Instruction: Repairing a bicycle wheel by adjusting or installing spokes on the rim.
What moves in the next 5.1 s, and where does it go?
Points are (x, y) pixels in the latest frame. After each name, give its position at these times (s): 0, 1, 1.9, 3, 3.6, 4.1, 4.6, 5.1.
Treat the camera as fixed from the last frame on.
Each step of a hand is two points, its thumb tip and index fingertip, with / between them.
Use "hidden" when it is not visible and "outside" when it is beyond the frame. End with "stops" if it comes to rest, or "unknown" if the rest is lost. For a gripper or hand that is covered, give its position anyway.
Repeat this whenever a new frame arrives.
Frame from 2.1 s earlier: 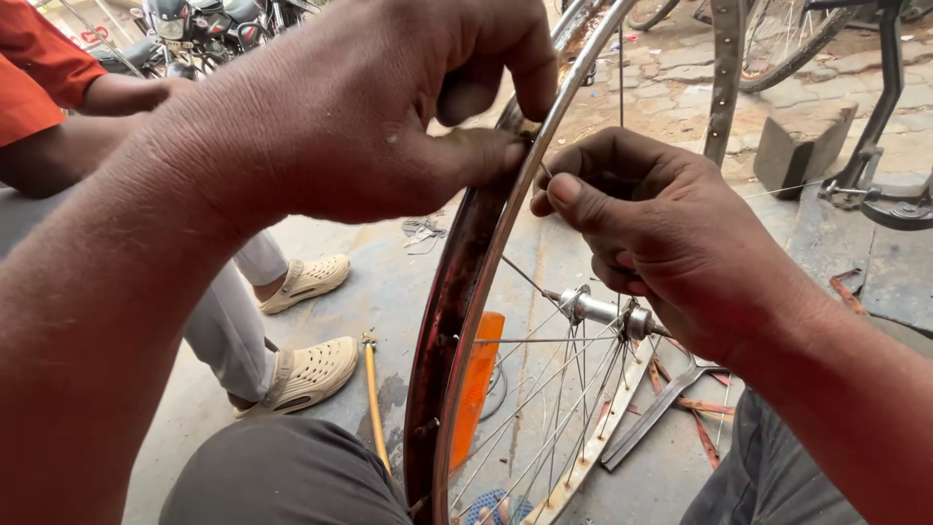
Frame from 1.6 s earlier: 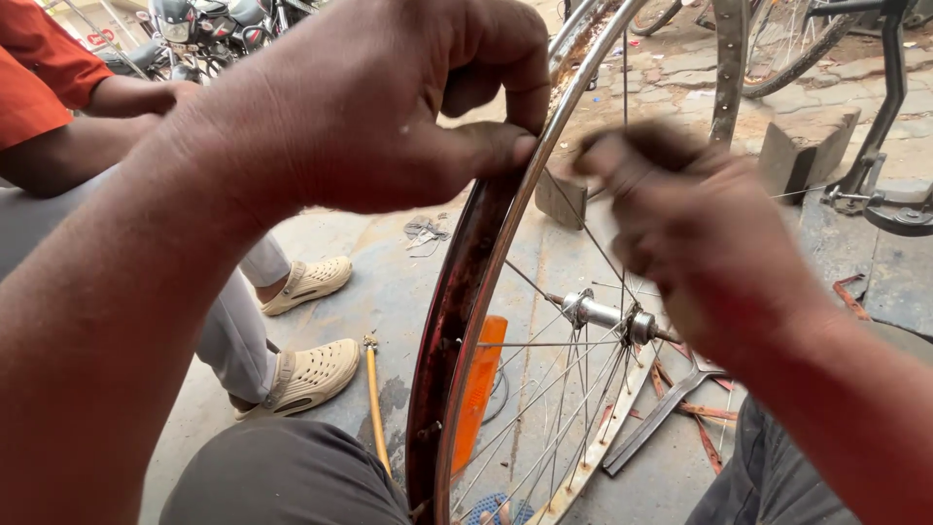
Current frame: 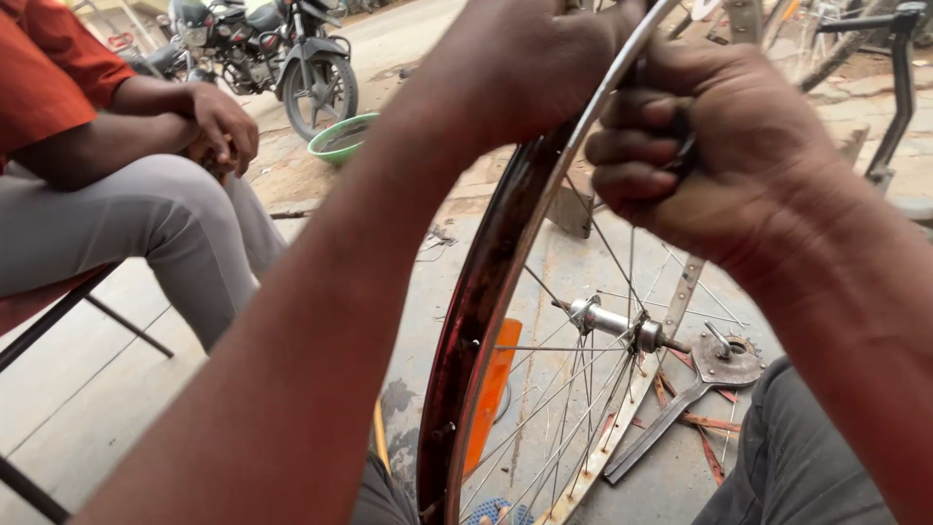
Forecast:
rusty spoked bicycle wheel: (595, 284) (618, 244) (600, 284) (593, 284) (594, 281) (594, 282) (588, 289) (588, 296)
round metal spoke wrench: (681, 149) (629, 236) (637, 237) (625, 233) (615, 234) (616, 239) (629, 241) (616, 247)
left hand: outside/(623, 12) (510, 127)/(522, 194) (521, 145)/(526, 170) (534, 148)/(534, 161) (536, 148)/(543, 165) (540, 152)/(547, 167) (540, 156)/(555, 168) (533, 163)/(543, 169)
right hand: (652, 41)/(650, 73) (585, 142)/(558, 171) (588, 146)/(557, 157) (608, 152)/(584, 170) (599, 154)/(572, 165) (601, 152)/(559, 163) (614, 162)/(571, 172) (599, 167)/(570, 183)

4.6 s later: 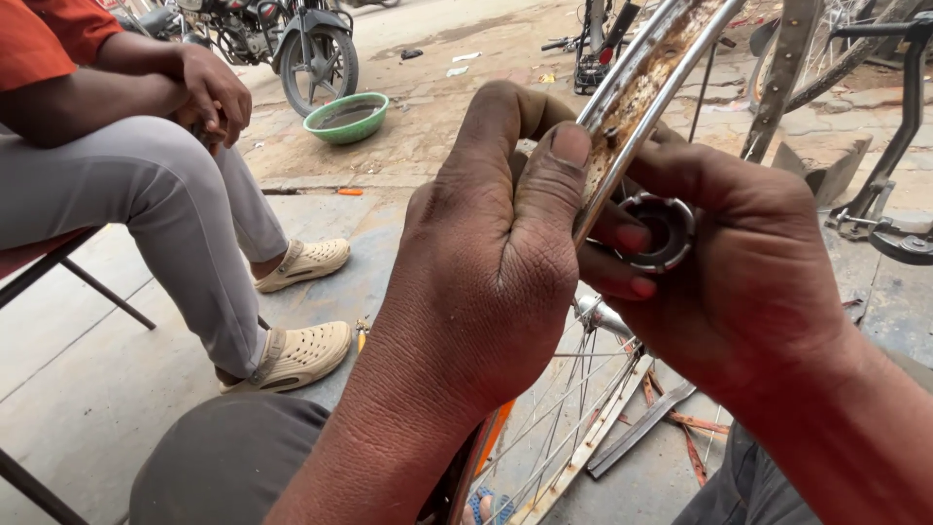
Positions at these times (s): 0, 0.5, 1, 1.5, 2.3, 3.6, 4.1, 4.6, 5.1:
round metal spoke wrench: (655, 232) (641, 237) (651, 231) (648, 231) (647, 285) stops
left hand: (573, 130)/(584, 146) (564, 138)/(571, 148) (563, 140)/(564, 149) (565, 132)/(565, 139) (573, 146)/(621, 90) (566, 140)/(577, 118) (569, 140)/(575, 116) (570, 137)/(573, 112) (581, 131)/(582, 109)
right hand: (644, 146)/(597, 155) (628, 151)/(595, 167) (637, 153)/(614, 159) (637, 146)/(621, 159) (638, 185)/(644, 253) (627, 194)/(633, 274) stops

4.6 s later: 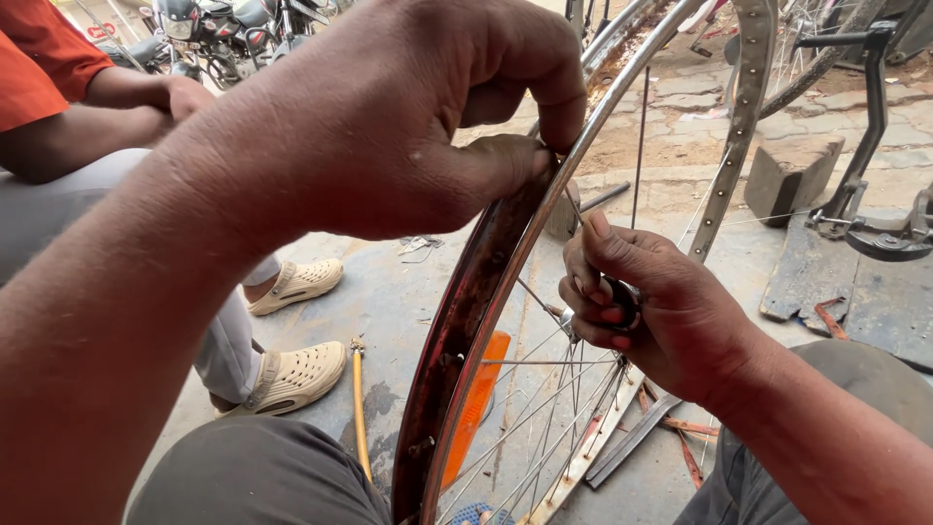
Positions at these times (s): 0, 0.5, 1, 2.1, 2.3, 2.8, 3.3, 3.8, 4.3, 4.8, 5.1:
rusty spoked bicycle wheel: (586, 287) (589, 287) (587, 285) (583, 287) (583, 288) (583, 288) (583, 287) (590, 286) (570, 298) (562, 310) (565, 310)
round metal spoke wrench: (620, 303) (623, 302) (619, 300) (617, 303) (619, 302) (619, 301) (617, 299) (624, 299) (591, 317) (549, 339) (525, 317)
left hand: (535, 161)/(537, 138) (545, 156)/(545, 135) (529, 159)/(541, 140) (536, 157)/(529, 139) (533, 156)/(536, 141) (531, 159)/(533, 142) (526, 156)/(530, 140) (442, 83)/(444, 93) (480, 231)/(477, 272) (470, 238)/(455, 281) (471, 239)/(455, 282)
right hand: (601, 210)/(610, 286) (602, 208)/(610, 286) (601, 208)/(607, 284) (597, 210)/(606, 286) (598, 211)/(606, 288) (599, 210)/(608, 286) (599, 209)/(605, 284) (604, 209)/(605, 279) (527, 280)/(527, 249) (497, 247)/(473, 269) (485, 240)/(483, 277)

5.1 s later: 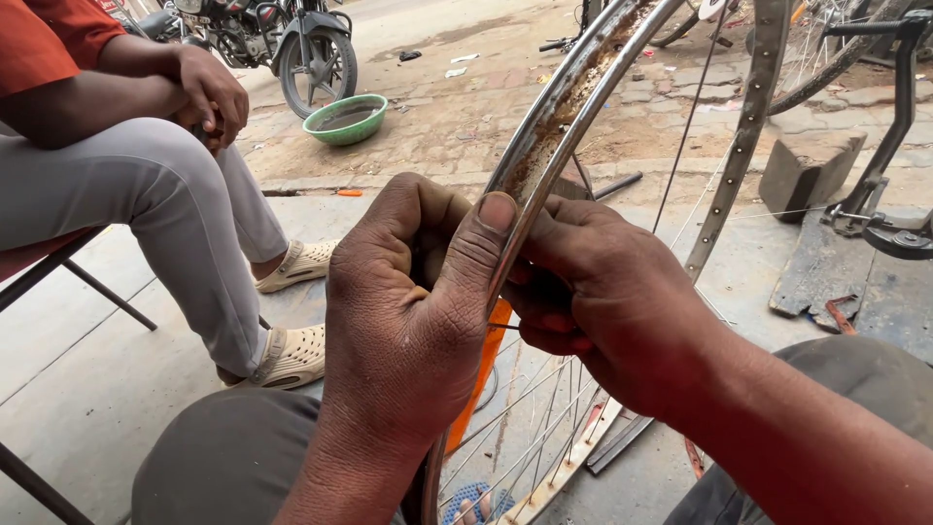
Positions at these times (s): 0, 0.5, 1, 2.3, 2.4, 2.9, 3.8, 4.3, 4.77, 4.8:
round metal spoke wrench: (548, 289) (555, 297) (558, 286) (562, 288) (571, 297) (574, 286) (585, 290) (564, 287) stops
left hand: (502, 204)/(482, 249) (489, 203)/(471, 236) (491, 204)/(473, 229) (502, 208)/(486, 241) (501, 206)/(488, 239) (507, 205)/(489, 241) (508, 202)/(487, 229) (502, 205)/(484, 235) (496, 203)/(474, 226) (496, 204)/(473, 226)
right hand: (511, 211)/(507, 249) (519, 213)/(504, 253) (519, 207)/(505, 215) (529, 216)/(517, 234) (533, 212)/(514, 232) (529, 203)/(520, 226) (540, 202)/(518, 216) (527, 202)/(512, 217) (523, 201)/(502, 213) (527, 204)/(502, 211)

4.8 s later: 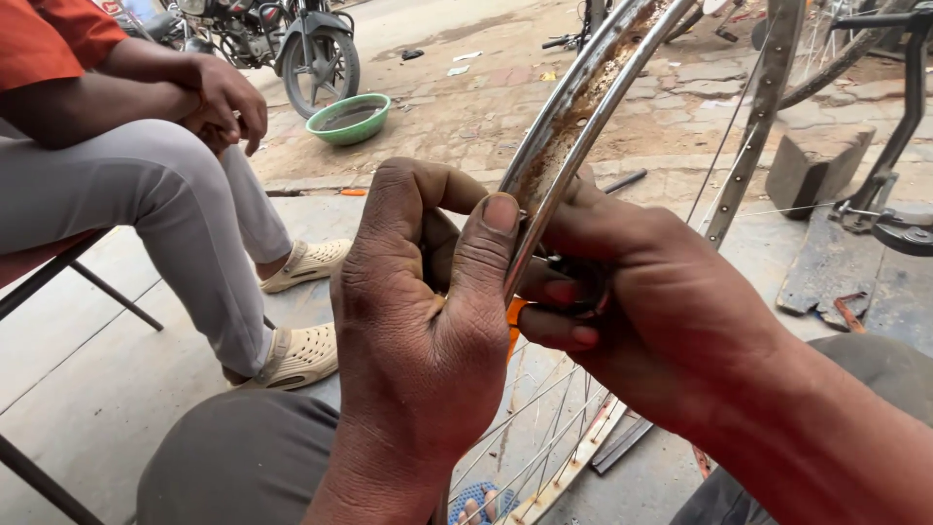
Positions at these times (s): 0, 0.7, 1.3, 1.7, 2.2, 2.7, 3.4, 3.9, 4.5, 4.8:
left hand: (501, 199)/(478, 222) (497, 200)/(473, 222) (496, 192)/(473, 217) (493, 197)/(479, 219) (493, 196)/(477, 218) (497, 199)/(479, 220) (498, 203)/(482, 221) (509, 202)/(490, 215) (508, 201)/(487, 212) (511, 197)/(491, 206)

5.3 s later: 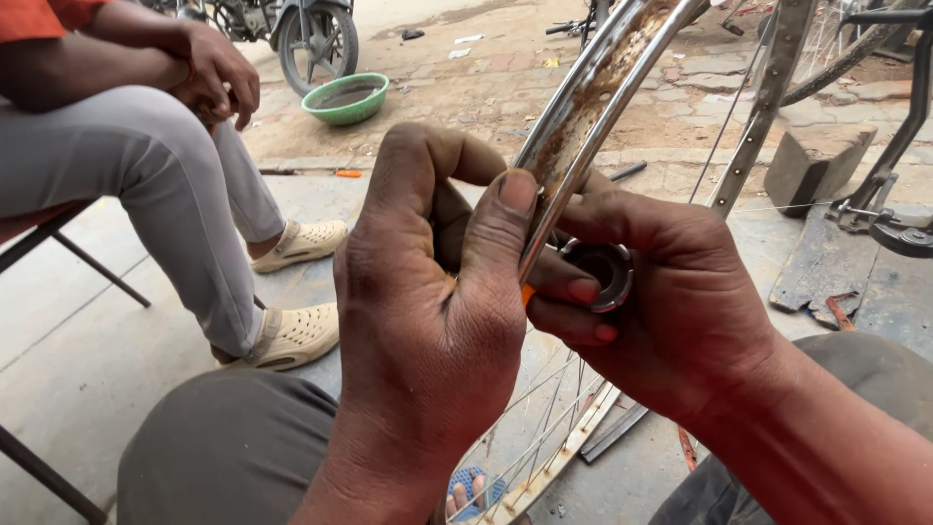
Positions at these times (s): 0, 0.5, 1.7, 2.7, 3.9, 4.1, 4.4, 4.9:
rusty spoked bicycle wheel: (609, 274) (607, 273) (604, 273) (601, 267) (592, 266) (590, 269) (621, 263) (617, 239)
round metal spoke wrench: (598, 274) (589, 273) (592, 267) (597, 294) (630, 320) (630, 332) (619, 313) (645, 226)
left hand: (517, 177)/(496, 189) (517, 181)/(494, 192) (515, 169)/(502, 183) (509, 186)/(539, 139) (484, 233)/(490, 296) (484, 235)/(484, 302) (500, 221)/(516, 303) (565, 113)/(560, 208)
right hand: (569, 188)/(524, 200) (565, 186)/(519, 199) (563, 180)/(512, 186) (559, 205)/(554, 251) (521, 329)/(516, 278) (519, 333)/(524, 285) (524, 302)/(510, 278) (567, 207)/(555, 189)

